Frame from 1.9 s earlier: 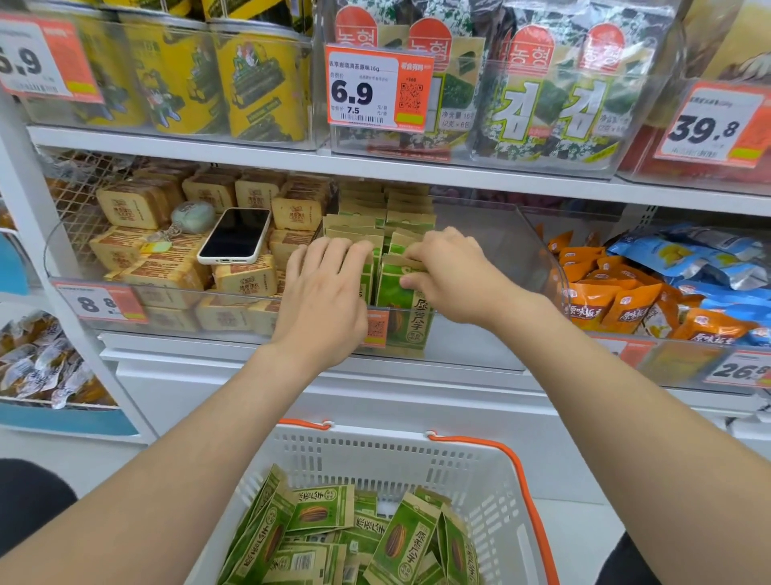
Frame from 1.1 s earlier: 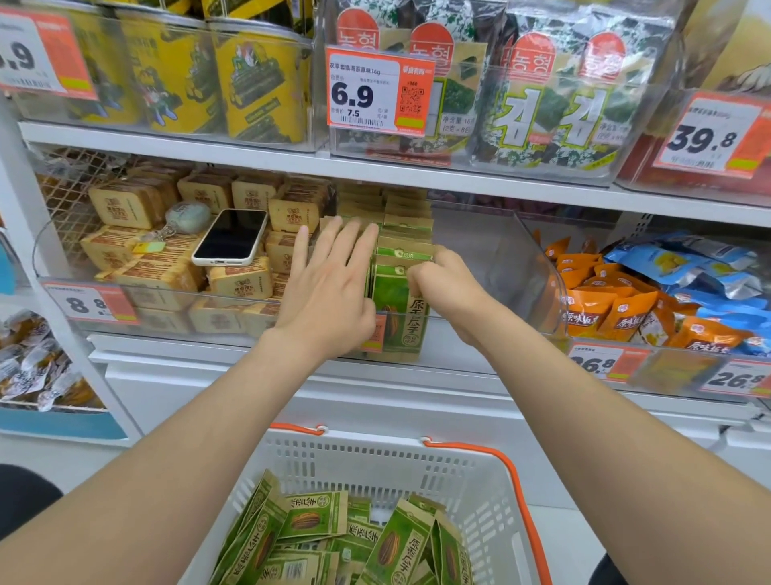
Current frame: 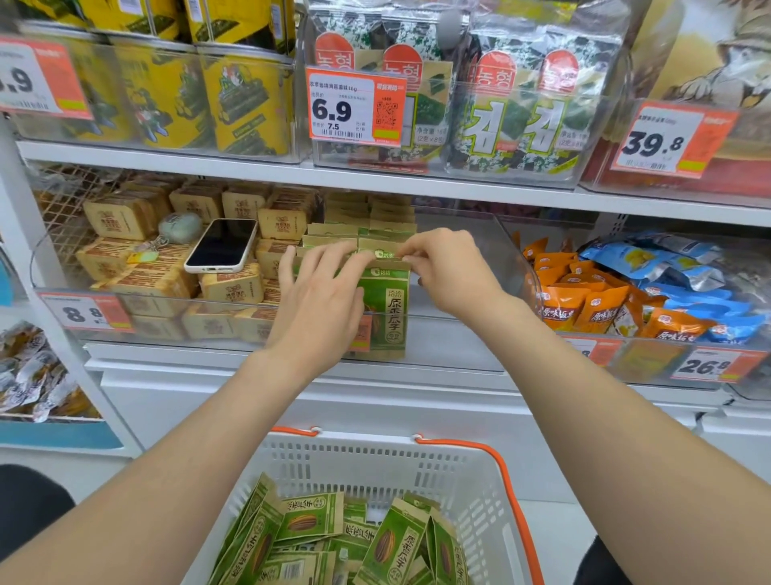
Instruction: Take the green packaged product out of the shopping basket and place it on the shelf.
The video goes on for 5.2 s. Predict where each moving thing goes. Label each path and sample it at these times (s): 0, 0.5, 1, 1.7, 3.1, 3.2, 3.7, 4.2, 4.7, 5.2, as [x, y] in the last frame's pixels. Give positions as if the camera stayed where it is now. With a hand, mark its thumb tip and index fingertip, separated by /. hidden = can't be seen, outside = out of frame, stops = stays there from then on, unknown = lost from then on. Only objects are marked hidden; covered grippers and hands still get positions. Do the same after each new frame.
green sunflower seed packet: hidden hidden hidden hidden [435, 537] [435, 536] [394, 476] [414, 429] [422, 326] [447, 283]
left hand: [353, 289]/[369, 255] [364, 292]/[372, 249] [369, 290]/[380, 255] [381, 281]/[380, 243] [363, 545]/[375, 550] [365, 545]/[378, 545] [393, 477]/[406, 497] [403, 393]/[418, 417] [405, 270]/[398, 285] [419, 234]/[404, 253]
right hand: [411, 257]/[396, 257] [416, 253]/[411, 257] [428, 275]/[399, 262] [414, 246]/[388, 271] outside outside/[458, 583] [416, 491]/[409, 479] [398, 488]/[405, 477] [459, 292]/[447, 305] [470, 269]/[468, 274]

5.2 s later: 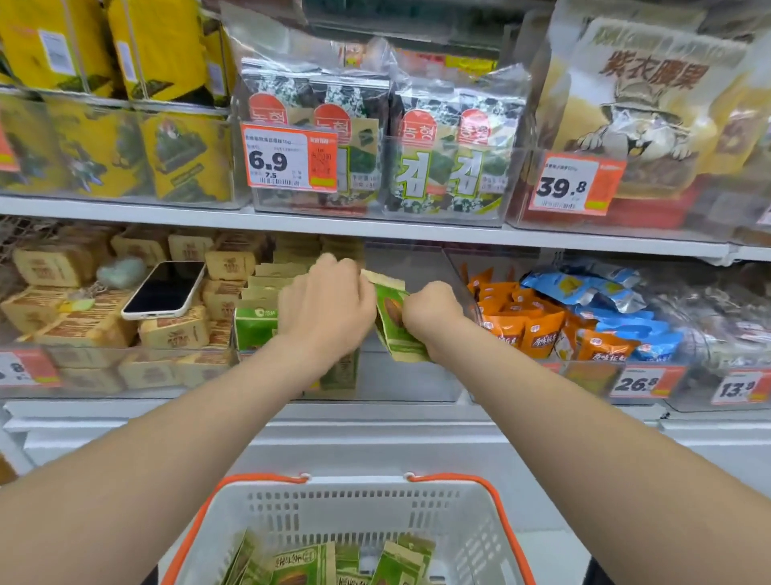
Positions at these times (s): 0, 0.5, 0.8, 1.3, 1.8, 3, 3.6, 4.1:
green sunflower seed packet: [395, 317] [393, 288] [382, 282] [381, 271] stops
green sunflower seed packet: [398, 567] [398, 567] [398, 567] [398, 567] [398, 567] outside outside [387, 566]
left hand: [359, 273]/[347, 292] [373, 316]/[345, 295] [371, 313]/[344, 294] [371, 312]/[346, 294] [382, 315]/[343, 289] [350, 537]/[350, 539] [357, 523]/[345, 523] [332, 525]/[333, 512]
right hand: [415, 304]/[411, 309] [412, 271]/[418, 274] [400, 271]/[406, 269] [359, 302]/[369, 281] [391, 311]/[387, 304] outside/[379, 563] outside/[379, 557] [373, 567]/[374, 545]

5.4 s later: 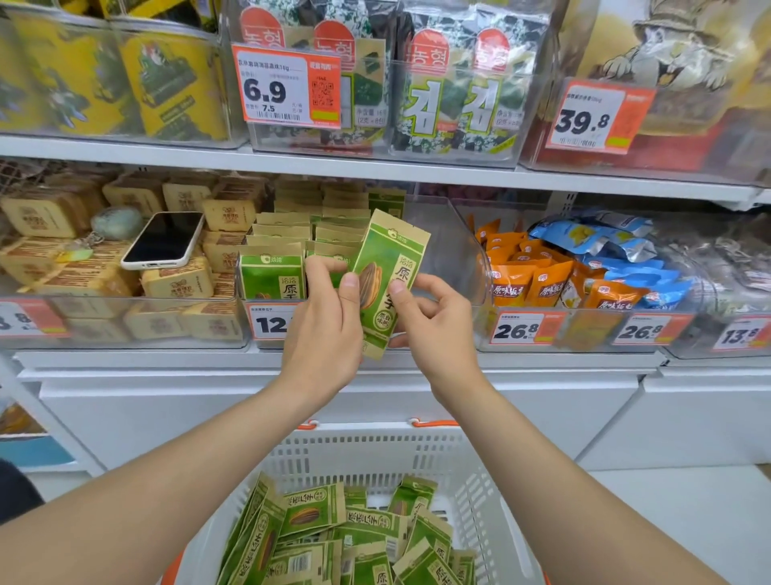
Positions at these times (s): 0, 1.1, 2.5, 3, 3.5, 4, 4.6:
green sunflower seed packet: [385, 283] [397, 233] [387, 228] stops
green sunflower seed packet: [426, 568] [426, 568] [426, 568] [426, 568] [426, 568] [426, 568] outside
left hand: [351, 272]/[348, 275] [371, 279]/[346, 243] [369, 277]/[345, 243] [377, 281]/[346, 237] [368, 356]/[349, 362] [349, 520]/[344, 518] [380, 514]/[384, 513]
right hand: [398, 285]/[397, 281] [399, 226]/[420, 225] [391, 223]/[402, 233] [401, 247]/[408, 251] [403, 307]/[419, 306] [434, 489]/[426, 491] outside

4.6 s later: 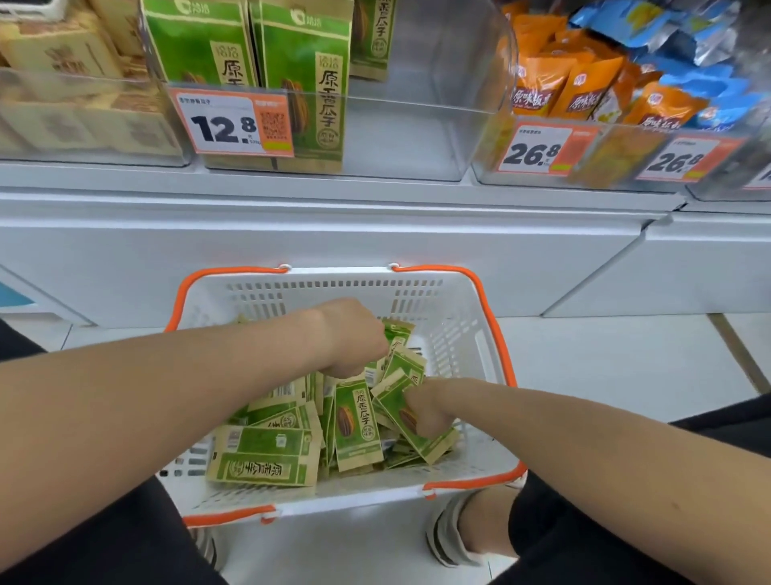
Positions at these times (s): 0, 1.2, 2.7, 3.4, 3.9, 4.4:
green sunflower seed packet: [413, 416] [360, 240] outside [376, 8] [375, 16] [375, 16]
left hand: [362, 347]/[366, 346] [372, 217]/[364, 208] [346, 64]/outside [344, 64]/outside [350, 75]/outside [338, 232]/[349, 209]
right hand: [422, 426]/[423, 419] [371, 223]/[372, 223] [415, 24]/outside [360, 23]/[422, 30] [394, 38]/[388, 42] [391, 198]/[394, 198]

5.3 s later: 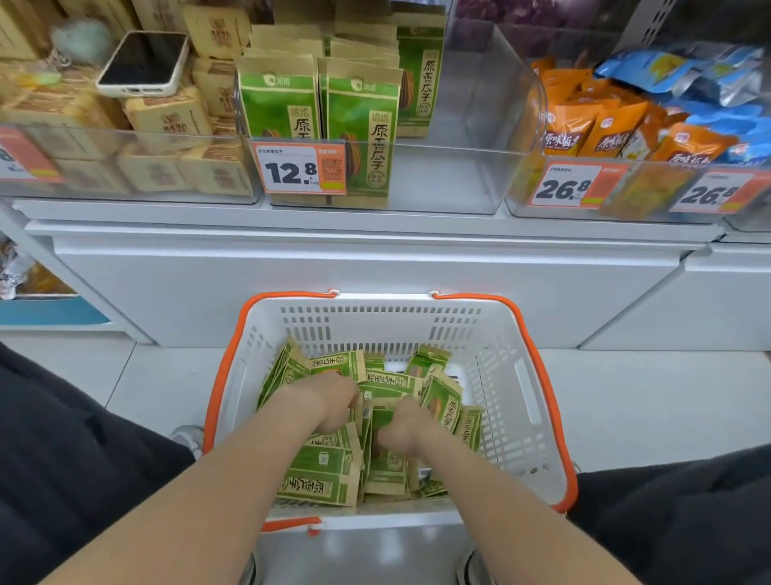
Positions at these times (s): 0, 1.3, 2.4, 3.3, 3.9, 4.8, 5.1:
green sunflower seed packet: [387, 449] [387, 266] [447, 60] [421, 66] stops
green sunflower seed packet: [440, 404] [440, 404] [440, 404] [440, 404] [440, 404] [443, 422] [419, 386]
left hand: [332, 403]/[356, 399] [368, 251]/[368, 274] [402, 119]/[366, 59] [410, 113]/[372, 56] [404, 194]/[394, 184] [408, 319]/[407, 318] [392, 306]/[403, 308]
right hand: [389, 437]/[402, 406] [409, 243]/[406, 255] [450, 57]/[477, 50] [428, 98]/[446, 97] [432, 207]/[436, 217] [447, 403]/[434, 392] [421, 374]/[419, 368]

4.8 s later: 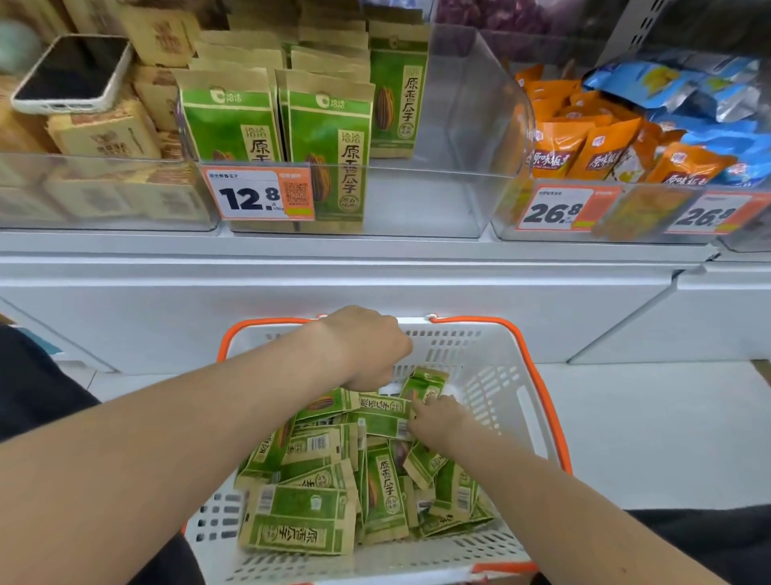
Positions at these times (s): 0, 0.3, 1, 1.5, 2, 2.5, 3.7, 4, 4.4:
green sunflower seed packet: [429, 452] [402, 417] [391, 233] [433, 157] [406, 187] [446, 76] [397, 78] [395, 77] [393, 71]
left hand: [388, 354]/[387, 351] [370, 339]/[382, 339] [400, 242]/[385, 250] [399, 150]/[408, 196] [362, 105]/[397, 157] [325, 66]/[344, 51] [352, 147]/[350, 52] stops
right hand: [433, 431]/[419, 419] [405, 405]/[403, 397] [445, 188]/[462, 183] [436, 148]/[451, 146] [426, 153]/[421, 137] [462, 61]/[455, 85] [386, 113]/[426, 96] [398, 89]/[417, 106] [396, 85]/[423, 107]

